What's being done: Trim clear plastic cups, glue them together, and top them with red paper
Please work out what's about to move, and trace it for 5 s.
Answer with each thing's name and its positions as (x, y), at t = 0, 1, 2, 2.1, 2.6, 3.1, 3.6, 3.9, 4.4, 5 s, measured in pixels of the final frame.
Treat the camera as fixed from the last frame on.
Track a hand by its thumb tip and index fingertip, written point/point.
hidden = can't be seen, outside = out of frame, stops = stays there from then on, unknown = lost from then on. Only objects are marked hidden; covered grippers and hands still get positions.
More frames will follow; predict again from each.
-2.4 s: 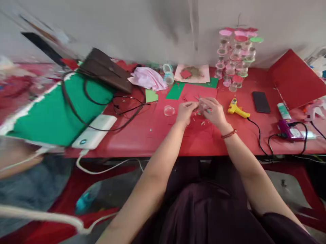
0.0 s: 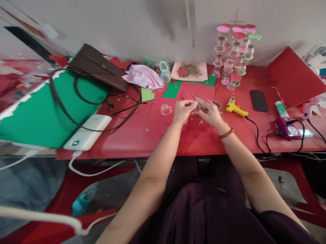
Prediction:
left hand: (199, 103)/(198, 105) (200, 103)/(200, 105) (194, 100)/(196, 100) (196, 100)/(198, 98) (196, 104)/(197, 107) (198, 102)/(201, 101) (197, 104)/(198, 105) (198, 103)/(201, 102) (197, 104)/(200, 102) (197, 104)/(199, 105)
right hand: (198, 111)/(193, 98) (197, 105)/(194, 106) (202, 104)/(199, 99) (201, 104)/(198, 99) (197, 107)/(197, 105) (201, 104)/(199, 103) (199, 108)/(196, 107) stops

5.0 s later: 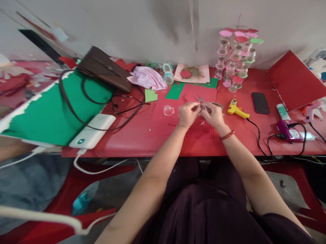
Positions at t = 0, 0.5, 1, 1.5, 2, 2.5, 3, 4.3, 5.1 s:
left hand: (199, 106)/(201, 106) (196, 100)/(198, 103) (201, 102)/(202, 103) (198, 103)/(201, 103) (199, 105)/(202, 105) (198, 104)/(201, 103) (196, 99)/(197, 100) (199, 103)/(199, 107) (204, 105)/(206, 97)
right hand: (203, 110)/(199, 108) (206, 102)/(204, 104) (206, 108)/(201, 105) (203, 108)/(199, 105) (204, 110)/(199, 104) (203, 109)/(199, 104) (205, 104)/(202, 102) (201, 101)/(199, 106) (207, 98)/(201, 98)

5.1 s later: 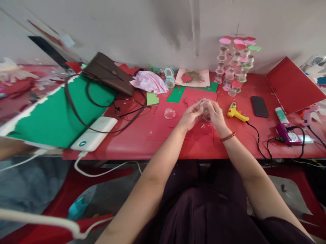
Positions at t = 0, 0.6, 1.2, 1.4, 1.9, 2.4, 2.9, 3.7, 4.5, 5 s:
clear plastic cup: (206, 106) (201, 109) (198, 110) (198, 110) (201, 107) (199, 108) (198, 109) (192, 107) (187, 101) (189, 104)
left hand: (205, 108)/(206, 100) (201, 106)/(202, 105) (194, 97)/(200, 106) (193, 97)/(200, 106) (198, 100)/(204, 102) (197, 100)/(202, 105) (196, 99)/(201, 106) (190, 98)/(193, 102) (192, 103)/(188, 97) (193, 109)/(191, 102)
right hand: (208, 102)/(201, 102) (206, 107)/(204, 109) (209, 106)/(208, 109) (204, 108)/(202, 107) (203, 106)/(204, 109) (204, 111)/(202, 112) (204, 112)/(203, 113) (210, 113)/(210, 106) (201, 113)/(204, 105) (202, 114)/(203, 107)

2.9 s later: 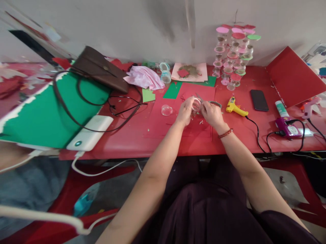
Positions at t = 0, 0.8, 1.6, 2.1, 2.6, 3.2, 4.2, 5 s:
clear plastic cup: (196, 104) (190, 102) (184, 97) (186, 99) (185, 99) (189, 103) (192, 103) (197, 105)
left hand: (194, 94)/(199, 102) (187, 93)/(191, 98) (189, 98)/(185, 92) (191, 104)/(188, 97) (189, 104)/(187, 95) (190, 107)/(191, 99) (193, 108)/(194, 100) (199, 110)/(198, 103)
right hand: (202, 107)/(201, 109) (208, 109)/(208, 102) (199, 108)/(202, 100) (200, 109)/(201, 102) (202, 111)/(200, 103) (209, 107)/(207, 100) (205, 110)/(206, 102) (202, 105)/(200, 108)

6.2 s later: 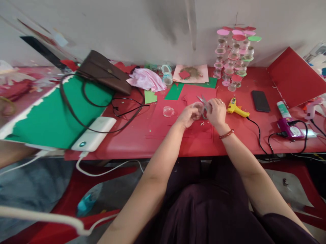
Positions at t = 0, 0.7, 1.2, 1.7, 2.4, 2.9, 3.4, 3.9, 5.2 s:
clear plastic cup: (198, 108) (183, 98) (203, 105) (203, 103) (204, 104) (200, 105) (199, 100) (204, 103) (207, 104)
left hand: (198, 115)/(202, 108) (183, 94)/(182, 92) (204, 102)/(204, 100) (202, 103)/(201, 96) (208, 107)/(205, 98) (204, 105)/(202, 98) (207, 102)/(202, 96) (203, 100)/(203, 97) (200, 103)/(201, 104)
right hand: (209, 103)/(207, 107) (210, 107)/(207, 102) (211, 101)/(210, 107) (204, 102)/(203, 98) (209, 103)/(206, 99) (204, 103)/(201, 103) (203, 100)/(203, 102) (202, 107)/(202, 98) (201, 107)/(202, 99)

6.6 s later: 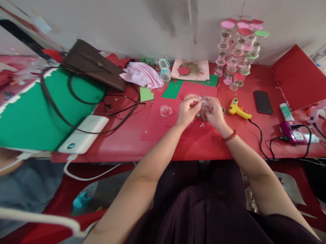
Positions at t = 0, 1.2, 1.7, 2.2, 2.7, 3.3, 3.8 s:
right hand: (202, 107)/(202, 100) (200, 109)/(201, 100) (199, 112)/(198, 103) (200, 108)/(203, 100) (201, 106)/(203, 94) (204, 100)/(200, 95) (206, 99)/(200, 95)

